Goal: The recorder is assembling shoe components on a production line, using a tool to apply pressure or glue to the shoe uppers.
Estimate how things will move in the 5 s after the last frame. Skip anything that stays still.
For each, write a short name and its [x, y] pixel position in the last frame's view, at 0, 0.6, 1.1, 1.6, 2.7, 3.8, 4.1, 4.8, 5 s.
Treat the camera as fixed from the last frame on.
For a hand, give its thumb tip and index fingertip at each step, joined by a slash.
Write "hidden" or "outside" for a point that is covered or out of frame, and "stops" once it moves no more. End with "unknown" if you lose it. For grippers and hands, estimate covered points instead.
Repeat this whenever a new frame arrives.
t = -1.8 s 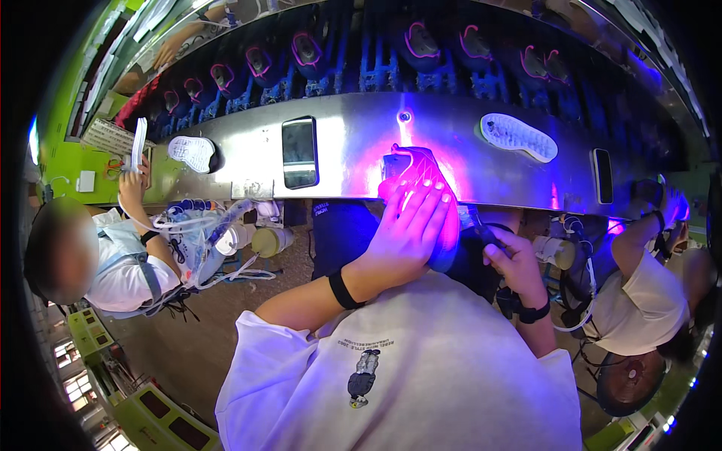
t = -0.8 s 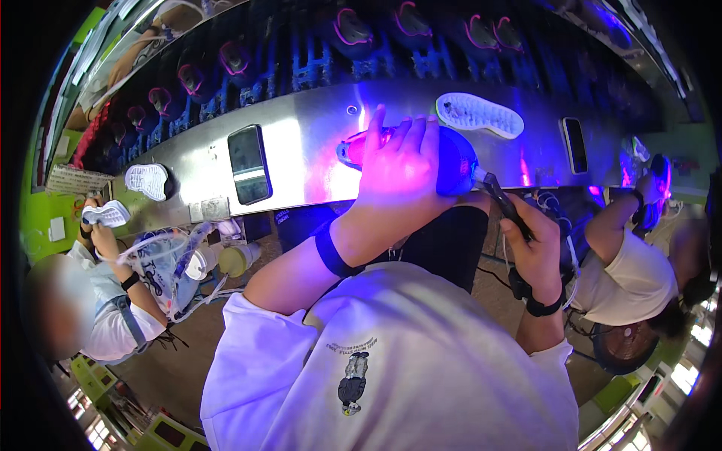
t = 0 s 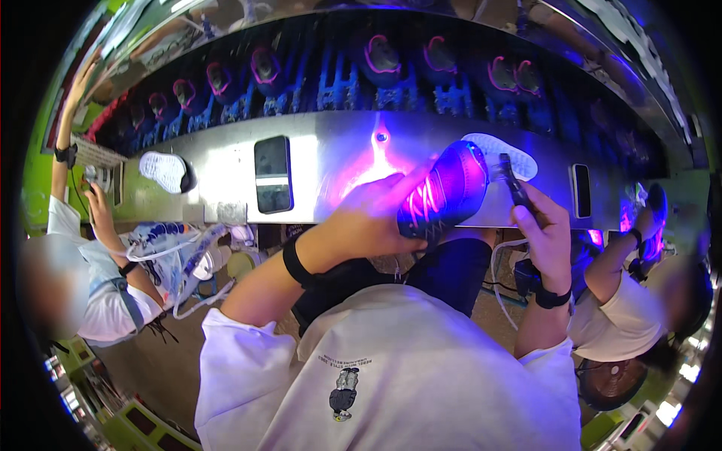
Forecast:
black glue brush with hose: [516, 188] [524, 222] [505, 225] [508, 252] [534, 226] [491, 247] [529, 223] [538, 206] [523, 216]
dark shoe upper with pink laces: [440, 194] [483, 246] [466, 245] [438, 210] [454, 219] [458, 167] [332, 74] [289, 62] [289, 62]
dark shoe upper with pink laces: [440, 58] [440, 58] [440, 58] [440, 58] [440, 58] [440, 58] [440, 58] [422, 49] [394, 61]
left hand: [418, 245]/[430, 156] [469, 276]/[477, 212] [462, 258]/[455, 217] [439, 217]/[424, 184] [412, 206]/[454, 231] [449, 194]/[444, 128] [344, 62]/[311, 53] [428, 40]/[407, 23] [403, 50]/[378, 32]
right hand: [515, 208]/[515, 179] [525, 243]/[525, 218] [504, 247]/[502, 226] [506, 268]/[499, 246] [532, 249]/[533, 217] [492, 261]/[495, 238] [522, 244]/[524, 229] [531, 231]/[537, 210] [520, 234]/[526, 210]

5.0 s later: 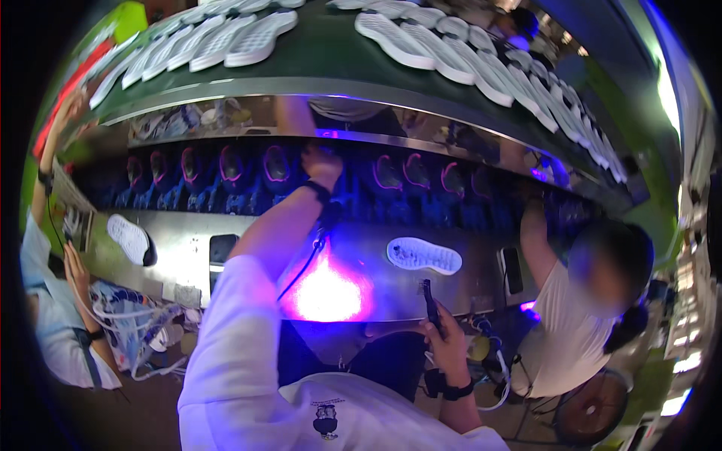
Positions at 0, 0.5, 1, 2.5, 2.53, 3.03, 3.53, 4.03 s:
black glue brush with hose: [432, 308] [445, 298] [433, 313] [401, 345] [400, 345] [413, 345] [432, 350] [448, 313]
dark shoe upper with pink laces: [324, 169] [361, 298] [342, 307] [344, 328] [345, 328] [361, 324] [383, 313] [381, 287]
left hand: [333, 158]/[314, 139] [350, 314]/[370, 286] [359, 326]/[354, 285] [349, 358]/[359, 331] [351, 358]/[362, 329] [369, 349]/[380, 314] [404, 328]/[397, 290] [409, 312]/[392, 259]
right hand: [430, 324]/[436, 302] [442, 315]/[448, 297] [432, 326]/[436, 308] [400, 354]/[396, 339] [402, 356]/[398, 340] [414, 359]/[409, 341] [425, 368]/[426, 351] [448, 329]/[450, 309]

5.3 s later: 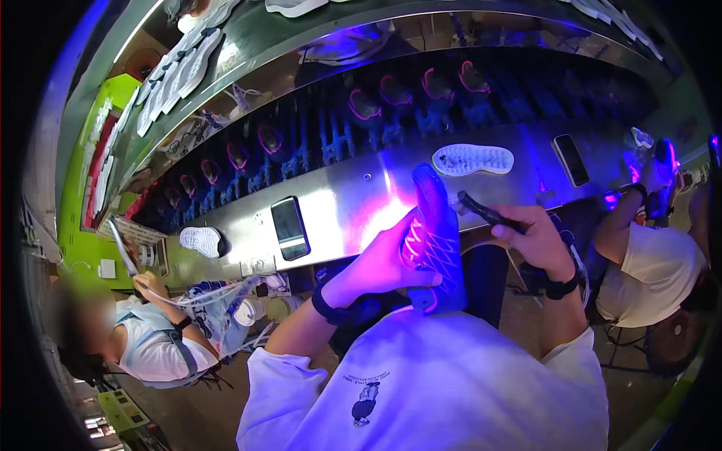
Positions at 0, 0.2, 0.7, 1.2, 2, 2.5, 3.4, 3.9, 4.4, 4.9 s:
black glue brush with hose: [487, 213] [481, 218] [471, 214] [491, 251] [501, 217] [475, 200] [505, 225] [502, 231] [496, 225] [494, 224]
dark shoe upper with pink laces: [435, 240] [435, 245] [420, 241] [401, 228] [427, 242] [404, 231] [432, 205] [434, 217] [432, 216] [418, 209]
left hand: [438, 280]/[431, 207] [437, 265]/[435, 221] [426, 252]/[422, 223] [406, 228]/[399, 201] [399, 229]/[430, 233] [386, 225]/[429, 237] [416, 230]/[418, 173] [409, 222]/[443, 226] [422, 233]/[446, 233] [409, 229]/[429, 221]
right hand: [495, 229]/[487, 207] [486, 237]/[481, 217] [477, 234]/[474, 215] [494, 266]/[489, 249] [507, 233]/[496, 210] [480, 215]/[468, 190] [503, 241]/[503, 219] [511, 250]/[509, 221] [504, 244]/[499, 218] [497, 238]/[490, 217]

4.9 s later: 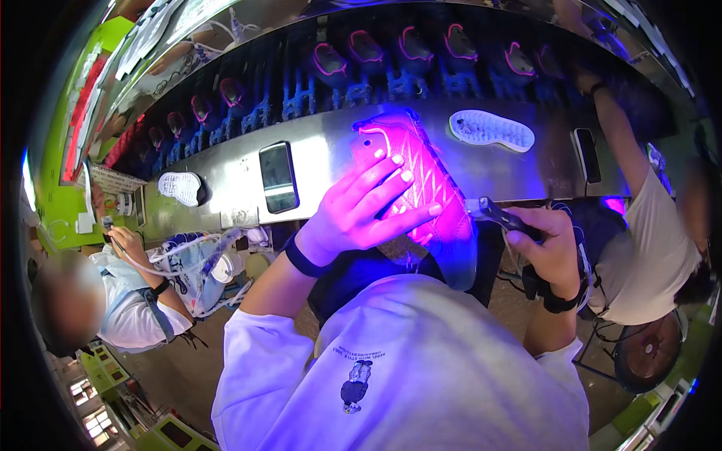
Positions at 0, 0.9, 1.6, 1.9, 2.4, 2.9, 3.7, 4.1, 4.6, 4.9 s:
black glue brush with hose: [505, 219] [499, 206] [515, 157] [510, 179] [531, 179] [523, 166] [532, 169] [523, 174] [556, 184] [516, 185]
dark shoe upper with pink laces: [423, 192] [443, 169] [465, 175] [464, 173] [305, 80] [259, 85] stops
dark shoe upper with pink laces: [365, 48] [365, 48] [365, 48] [365, 48] [365, 48] [365, 48] [349, 51] [479, 143] [450, 178] [445, 185]
left hand: [407, 208]/[434, 208] [431, 191]/[459, 205] [450, 201]/[486, 216] [448, 193]/[485, 210] [314, 72]/[287, 64] [299, 48]/[283, 47] [349, 37]/[332, 27] [405, 173]/[420, 152] [462, 197]/[474, 177] [463, 207]/[446, 157]
right hand: [507, 236]/[502, 210] [497, 224]/[495, 198] [518, 183]/[522, 146] [516, 203]/[518, 170] [531, 201]/[533, 180] [526, 192]/[529, 172] [531, 195]/[535, 176] [522, 192]/[524, 178] [552, 202]/[555, 186] [520, 199]/[520, 185]

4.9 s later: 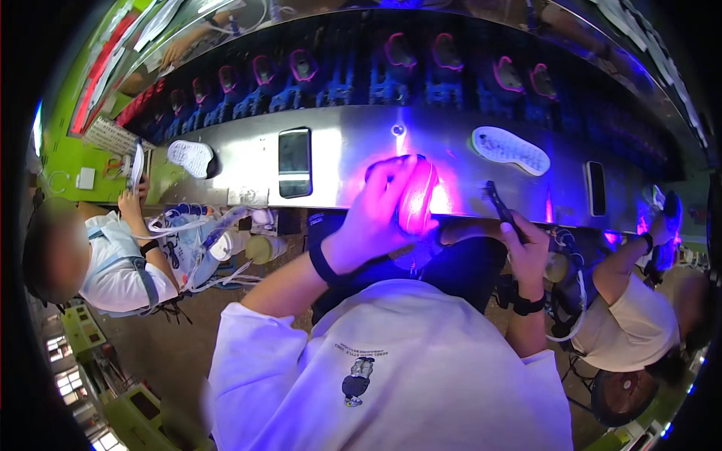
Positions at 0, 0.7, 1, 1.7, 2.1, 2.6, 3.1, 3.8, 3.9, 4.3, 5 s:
black glue brush with hose: [502, 210] [461, 234] [463, 216] [476, 247] [495, 271] [535, 235] [511, 187] [526, 208] [520, 210] [513, 232] [522, 251]
dark shoe upper with pink laces: [408, 194] [409, 225] [411, 226] [424, 219] [447, 210] [465, 183] [453, 151] [473, 214] [473, 219] [464, 222] [436, 192]
left hand: [433, 224]/[418, 165] [405, 266]/[413, 244] [406, 265]/[417, 242] [430, 253]/[447, 213] [466, 235]/[470, 192] [494, 217]/[480, 152] [421, 187]/[438, 122] [466, 261]/[478, 181] [472, 256]/[478, 189] [470, 233]/[467, 196] [441, 189]/[437, 163]
right hand: [504, 226]/[507, 210] [464, 243]/[463, 228] [467, 230]/[467, 217] [478, 263]/[475, 249] [490, 283]/[486, 270] [530, 253]/[537, 235] [505, 203]/[500, 192] [531, 226]/[528, 209] [524, 232]/[522, 214] [512, 249]/[512, 234] [523, 272]/[524, 253]

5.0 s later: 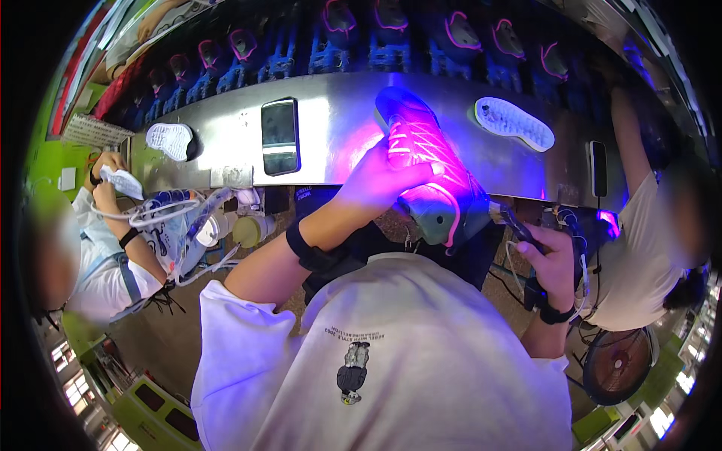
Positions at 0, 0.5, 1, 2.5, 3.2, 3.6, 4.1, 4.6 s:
black glue brush with hose: [516, 225] [539, 205] [518, 194] [560, 162] [560, 162] [545, 145] [550, 136] [558, 146]
dark shoe upper with pink laces: [429, 169] [454, 190] [436, 176] [504, 210] [485, 197] [354, 33] [256, 24] [269, 28]
left hand: [435, 168]/[428, 136] [421, 161]/[447, 170] [400, 166]/[449, 201] [481, 246]/[506, 174] [472, 206]/[512, 214] [365, 28]/[323, 16] [282, 13]/[267, 15] [326, 1]/outside
right hand: [516, 248]/[518, 228] [543, 231]/[548, 205] [510, 212]/[513, 186] [544, 254]/[559, 269] [598, 246]/[557, 230] [537, 169]/[550, 156] [547, 158]/[556, 144] [552, 165]/[561, 154]

